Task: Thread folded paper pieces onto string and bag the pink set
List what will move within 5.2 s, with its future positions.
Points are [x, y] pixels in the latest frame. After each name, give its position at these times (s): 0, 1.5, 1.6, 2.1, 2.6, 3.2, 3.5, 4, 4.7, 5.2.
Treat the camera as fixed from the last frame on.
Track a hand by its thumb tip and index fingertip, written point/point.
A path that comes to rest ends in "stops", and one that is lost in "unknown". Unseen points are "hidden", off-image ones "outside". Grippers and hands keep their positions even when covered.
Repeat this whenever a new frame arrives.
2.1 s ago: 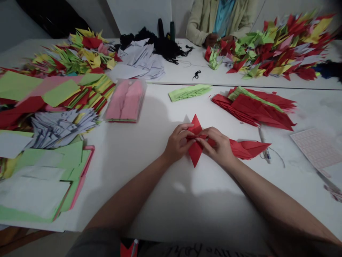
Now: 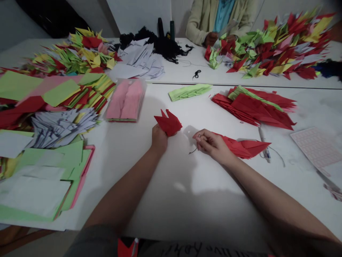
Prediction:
red origami crane: [169, 124] [186, 138] [188, 138] [192, 141] [192, 141] [193, 139] [193, 134] [193, 138] [194, 143] [194, 142]
short black string: [193, 149] [197, 139] [196, 142] [197, 140] [197, 138] [198, 136] [197, 134] [198, 145] [199, 149] [199, 150]
left hand: [170, 121]/[173, 122] [191, 142]/[193, 137] [191, 141]/[193, 137] [192, 138]/[195, 141] [190, 137]/[195, 133] [188, 136]/[191, 135] [187, 136]/[191, 134] [189, 137]/[192, 137] [192, 139]/[193, 140] [192, 139]/[194, 139]
right hand: [198, 139]/[194, 139] [200, 143]/[200, 142] [199, 145]/[199, 145] [197, 145]/[198, 140] [201, 141]/[202, 141] [202, 137]/[205, 138] [202, 138]/[204, 138] [214, 131]/[210, 134] [206, 133]/[203, 133] [205, 134]/[202, 133]

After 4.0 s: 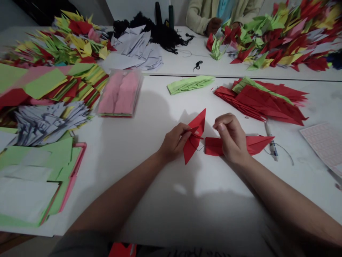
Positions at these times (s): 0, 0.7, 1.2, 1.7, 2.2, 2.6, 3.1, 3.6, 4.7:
red origami crane: [194, 135] [195, 140] [195, 139] [195, 142] [190, 137] [191, 136] [190, 137] [190, 137] [192, 147]
short black string: [199, 143] [201, 147] [201, 148] [203, 149] [200, 146] [200, 141] [201, 135] [202, 128] hidden
left hand: [190, 133]/[193, 133] [193, 135]/[194, 137] [193, 136]/[195, 136] [198, 143]/[195, 137] [193, 134]/[189, 137] [192, 132]/[187, 138] [191, 131]/[185, 137] [192, 133]/[188, 137] [197, 145]/[193, 146]
right hand: [220, 126]/[214, 130] [209, 129]/[206, 129] [208, 129]/[205, 129] [203, 134]/[200, 132] [199, 136]/[204, 138] [197, 141]/[199, 143] [195, 145]/[198, 144] [207, 127]/[208, 130] [202, 134]/[201, 138]

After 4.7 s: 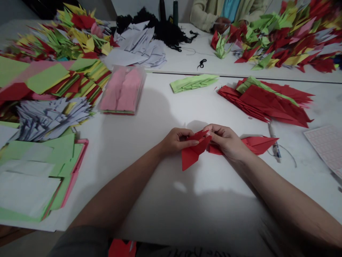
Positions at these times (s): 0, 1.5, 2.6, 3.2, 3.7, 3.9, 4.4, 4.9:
red origami crane: [196, 146] [195, 147] [195, 141] [195, 140] [195, 140] [196, 140] [195, 137] [192, 131]
left hand: [200, 144]/[196, 145] [200, 144]/[195, 145] [198, 137]/[194, 137] [197, 137]/[199, 134] [198, 138]/[200, 133] [198, 137]/[198, 134] [197, 136]/[199, 133] [194, 130]/[193, 128]
right hand: [206, 133]/[204, 137] [205, 134]/[203, 138] [204, 135]/[204, 139] [203, 133]/[205, 136] [204, 137]/[205, 132] [205, 136]/[204, 134] [204, 136]/[201, 134] [203, 140]/[206, 128]

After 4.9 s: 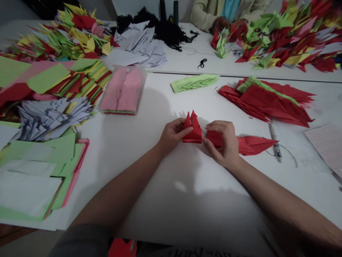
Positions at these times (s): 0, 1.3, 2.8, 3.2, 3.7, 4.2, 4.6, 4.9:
red origami crane: [192, 131] [198, 143] [204, 126] [206, 127] [206, 127] [198, 137] [197, 136] [196, 134]
left hand: [194, 130]/[193, 128] [201, 143]/[201, 141] [197, 131]/[194, 129] [195, 128]/[193, 129] [193, 124]/[190, 129] [198, 143]/[201, 127] [196, 132]/[202, 130] [193, 128]/[199, 129]
right hand: [204, 140]/[206, 128] [206, 128]/[205, 128] [214, 120]/[214, 124] [210, 124]/[210, 127] [211, 124]/[209, 128] [205, 141]/[201, 139] [207, 139]/[201, 139] [206, 140]/[203, 141]

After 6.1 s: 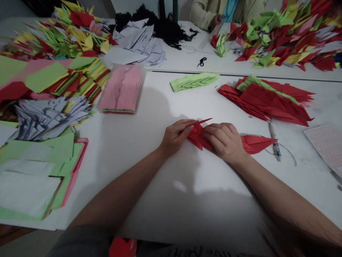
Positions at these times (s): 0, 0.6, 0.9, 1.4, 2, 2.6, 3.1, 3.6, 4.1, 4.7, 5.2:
red origami crane: [198, 133] [197, 129] [197, 129] [198, 130] [199, 130] [202, 131] [205, 127] [203, 125] [203, 127] [204, 127] [202, 123]
left hand: [193, 127]/[200, 125] [191, 126]/[198, 126] [190, 126]/[198, 125] [192, 127]/[199, 124] [192, 128]/[199, 123] [194, 130]/[201, 124] [196, 135]/[197, 127] [193, 131]/[195, 128] [190, 129]/[192, 124] [193, 130]/[193, 126] [193, 128]/[191, 125]
right hand: [208, 136]/[202, 137] [204, 138]/[207, 136] [204, 137]/[207, 137] [205, 136]/[205, 137] [203, 137]/[208, 136] [207, 135]/[207, 133] [211, 124]/[212, 126] [211, 125]/[211, 126] [209, 129]/[209, 127] [208, 130]/[209, 129] [206, 129]/[206, 123]

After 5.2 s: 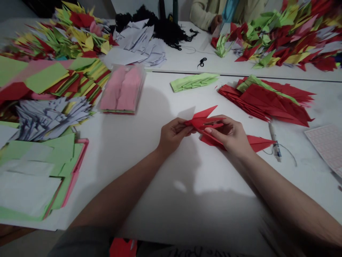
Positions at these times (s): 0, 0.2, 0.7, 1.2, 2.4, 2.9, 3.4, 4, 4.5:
red origami crane: [202, 124] [202, 123] [207, 126] [207, 126] [206, 126] [203, 126] [203, 125] [203, 125] [208, 129]
left hand: [193, 128]/[191, 126] [194, 128]/[191, 125] [197, 132]/[195, 132] [198, 136]/[197, 136] [197, 135]/[197, 133] [195, 133]/[194, 132] [195, 133]/[194, 132] [197, 134]/[193, 133] [199, 137]/[192, 138]
right hand: [206, 130]/[206, 123] [203, 133]/[205, 126] [206, 129]/[207, 130] [208, 129]/[207, 130] [206, 133]/[208, 124] [210, 132]/[212, 128] [215, 126]/[214, 125] [215, 125]/[214, 124] [206, 133]/[206, 127]

